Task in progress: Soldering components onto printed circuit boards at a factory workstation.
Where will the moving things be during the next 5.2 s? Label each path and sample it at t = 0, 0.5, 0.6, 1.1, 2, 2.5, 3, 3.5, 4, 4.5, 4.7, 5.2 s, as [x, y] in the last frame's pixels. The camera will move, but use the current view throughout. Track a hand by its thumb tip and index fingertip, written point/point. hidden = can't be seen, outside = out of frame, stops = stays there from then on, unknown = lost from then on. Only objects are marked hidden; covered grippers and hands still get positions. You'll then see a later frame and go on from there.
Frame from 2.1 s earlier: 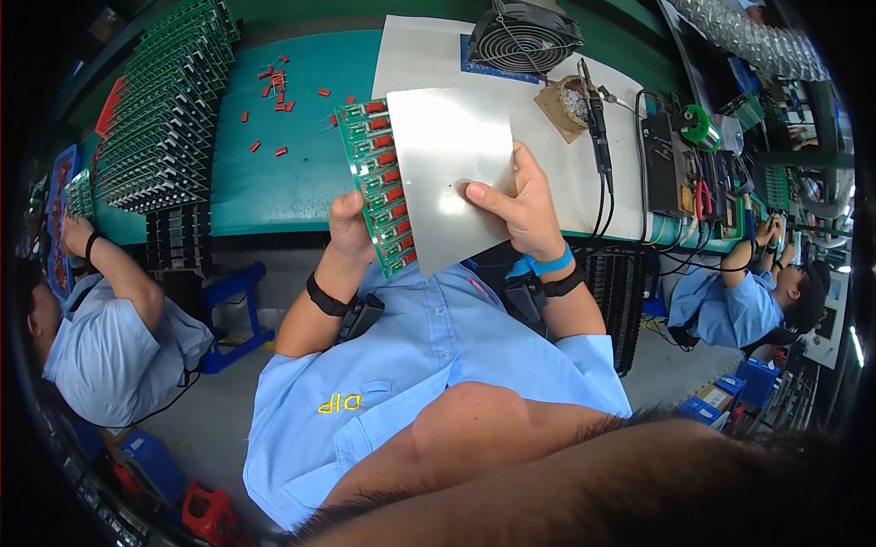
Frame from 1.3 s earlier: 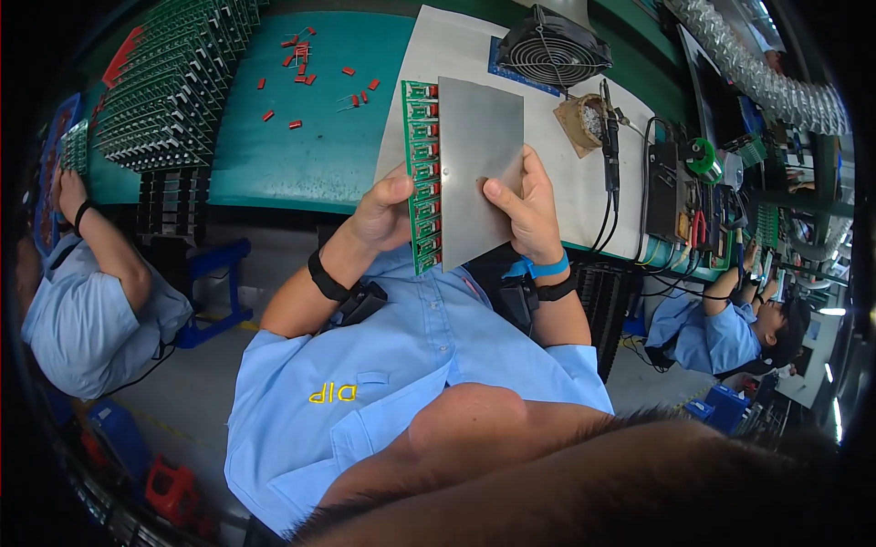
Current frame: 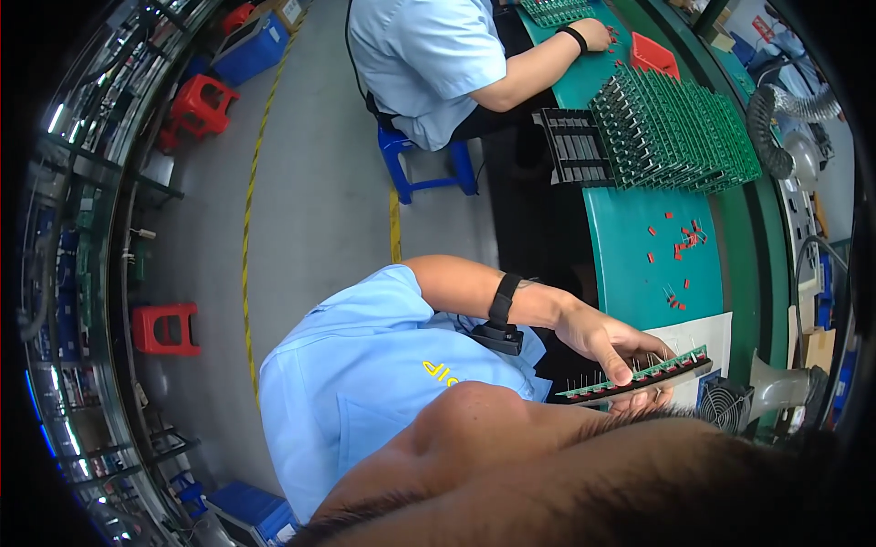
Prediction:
green circuit board panel: [635, 375] [650, 390] [652, 389] [670, 372] [673, 376] [654, 416] [628, 407] [619, 413] [644, 400] [652, 393] stops
silver and orange backing plate: [642, 386] [655, 398] [658, 396] [676, 399] [671, 403] [643, 415] [596, 412] [581, 412] [602, 391] [613, 375] [609, 387] [613, 395]
black soldering iron: [671, 483] [671, 483] [671, 483] [671, 483] [671, 483] [671, 483] [671, 483] [671, 483] [671, 483] [671, 483] [671, 483] [646, 510]
left hand: [622, 387]/[671, 373] [624, 402]/[681, 357] [621, 407]/[675, 362] [637, 404]/[663, 364] [660, 394]/[676, 372] [688, 388]/[664, 406] [653, 391]/[637, 380] [639, 413]/[635, 384] [635, 398]/[665, 375] [635, 376]/[680, 367] [633, 375]/[681, 370] [635, 425]/[668, 420]
right hand: [639, 396]/[661, 369] [647, 407]/[672, 380] [646, 410]/[671, 384] [663, 412]/[692, 415] [653, 441]/[667, 449] [629, 460]/[643, 463] [593, 441]/[613, 429] [568, 429]/[593, 426] [590, 397]/[617, 401] [605, 384]/[631, 390] [638, 453]/[653, 452] [625, 505]/[636, 512]

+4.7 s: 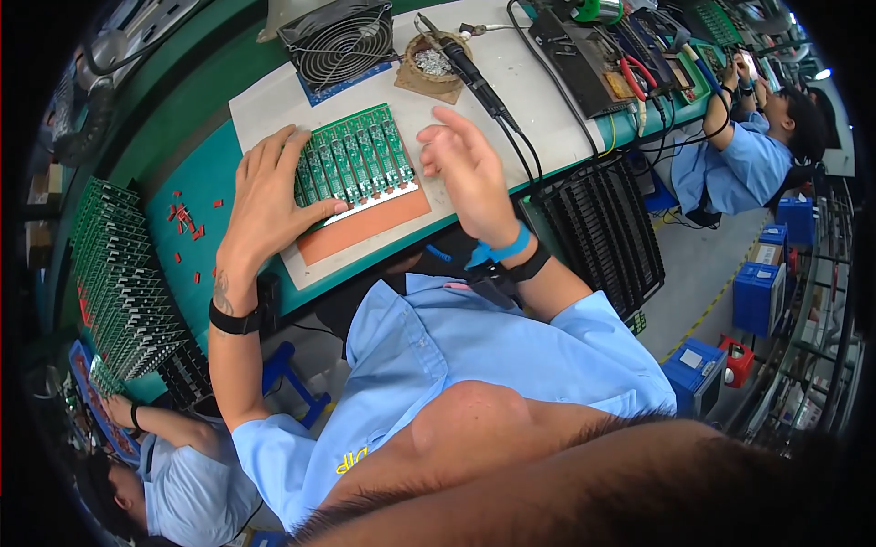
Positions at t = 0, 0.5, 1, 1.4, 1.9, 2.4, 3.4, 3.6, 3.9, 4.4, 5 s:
black soldering iron: [469, 74] [512, 101] [491, 150] [480, 159] [476, 156] [477, 159] [472, 170] [468, 168] [467, 166] [467, 167] [457, 170]
left hand: [336, 205]/[308, 135] [399, 159]/[380, 109] [401, 161]/[382, 113] stops
right hand: [421, 163]/[422, 125] [514, 131]/[526, 95] [486, 179]/[488, 147] [480, 194]/[481, 156] [480, 190]/[480, 155] [478, 191]/[477, 156] [470, 198]/[472, 160] [466, 196]/[466, 160] [465, 194]/[463, 158] [467, 195]/[464, 158] [459, 194]/[454, 159]

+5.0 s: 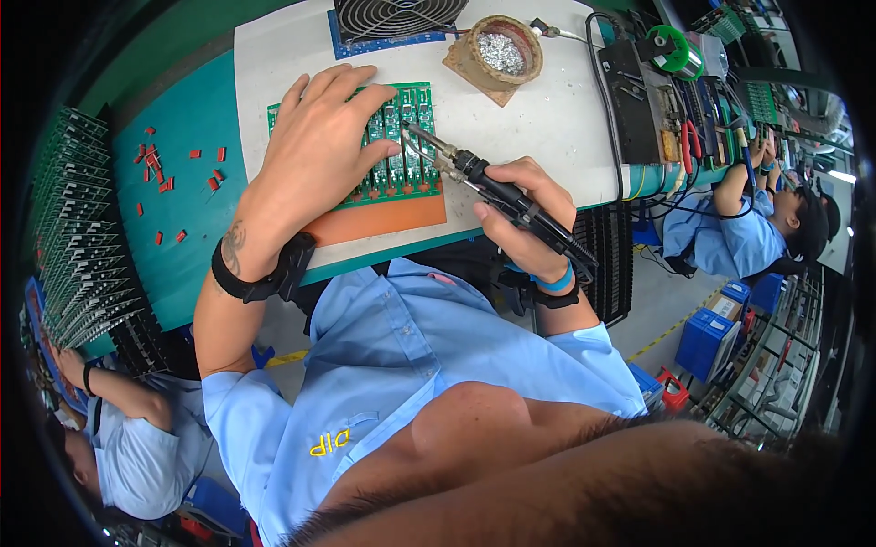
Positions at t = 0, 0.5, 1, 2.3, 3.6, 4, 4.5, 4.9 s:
black soldering iron: [495, 190] [493, 189] [499, 196] [481, 189] [474, 189] [470, 189] [504, 191] [566, 136]
left hand: [384, 143]/[386, 88] [385, 142]/[385, 93] [385, 143]/[384, 93] [371, 147]/[373, 93] [355, 144]/[356, 95] unknown
right hand: [479, 206]/[488, 170] [474, 206]/[483, 167] [480, 213]/[494, 173] [461, 205]/[469, 167] [454, 204]/[460, 166] [451, 204]/[455, 166] [480, 204]/[497, 165] [541, 150]/[573, 125]

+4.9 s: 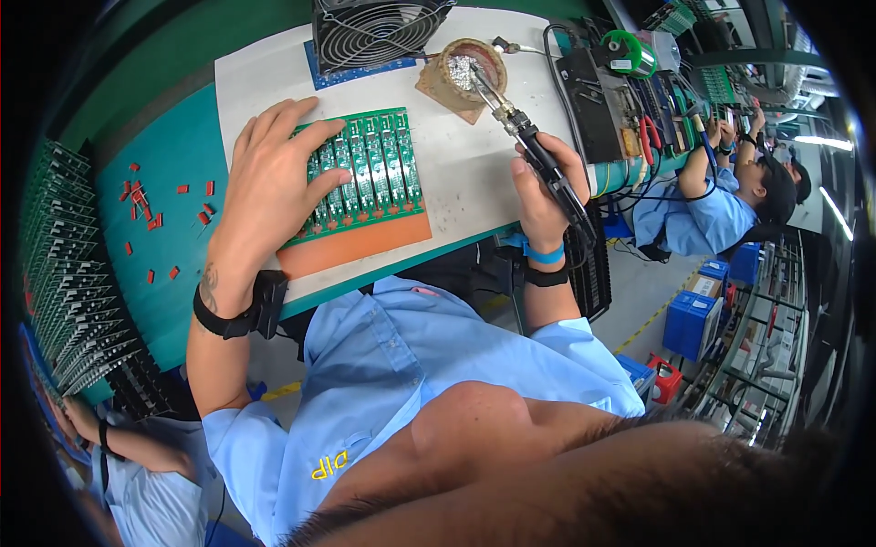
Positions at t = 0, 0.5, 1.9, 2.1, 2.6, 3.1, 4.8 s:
black soldering iron: [532, 145] [531, 141] [449, 204] [449, 204] [452, 204] [455, 204] hidden
right hand: [510, 161]/[538, 134] [508, 157]/[535, 130] [435, 221]/[435, 184] [435, 221]/[436, 185] unknown

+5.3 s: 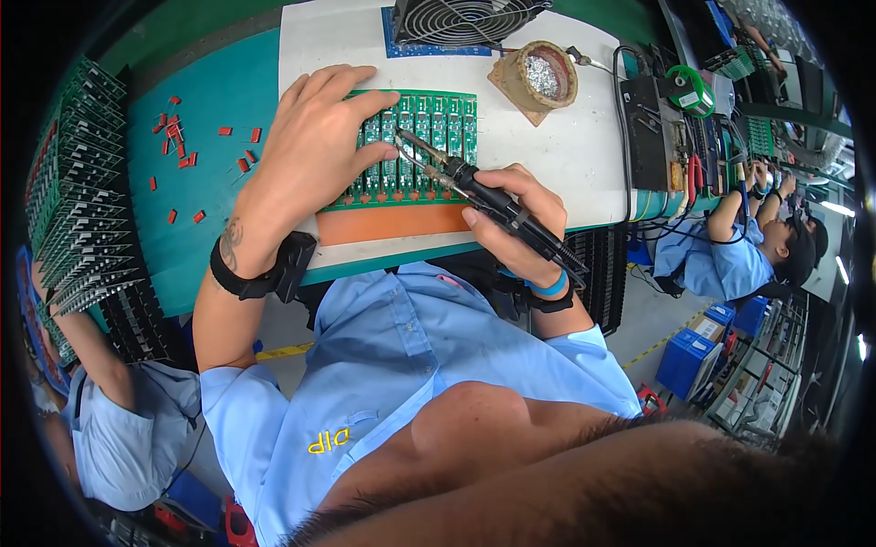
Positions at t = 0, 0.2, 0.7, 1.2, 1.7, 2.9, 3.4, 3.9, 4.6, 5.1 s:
black soldering iron: [489, 197] [490, 197] [485, 196] [480, 195] [476, 193] [473, 196] [466, 191] stops

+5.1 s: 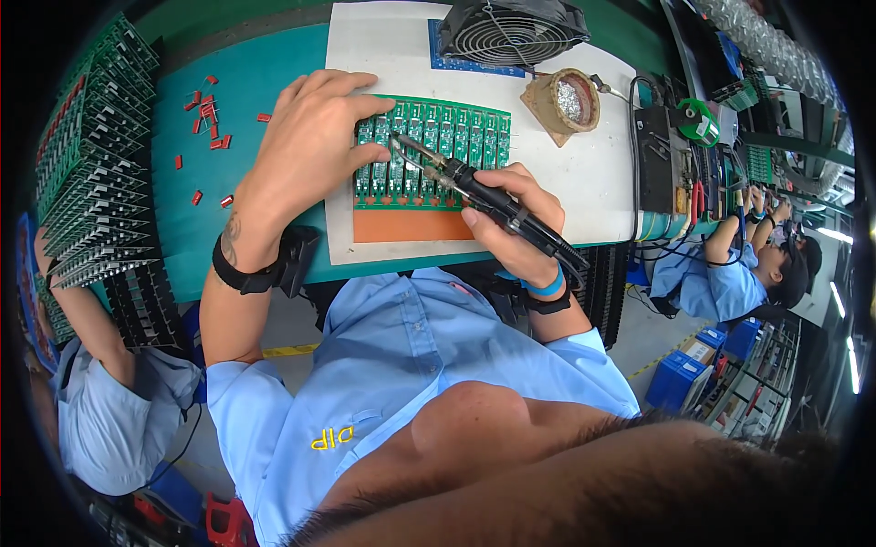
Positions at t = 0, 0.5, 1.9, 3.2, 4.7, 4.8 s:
black soldering iron: [489, 200] [483, 198] [490, 218] [467, 199] [573, 187] [570, 189]
right hand: [466, 212]/[475, 174] [462, 212]/[471, 175] [472, 236]/[477, 198] [449, 214]/[451, 177] [541, 188]/[576, 162] [537, 197]/[571, 169]

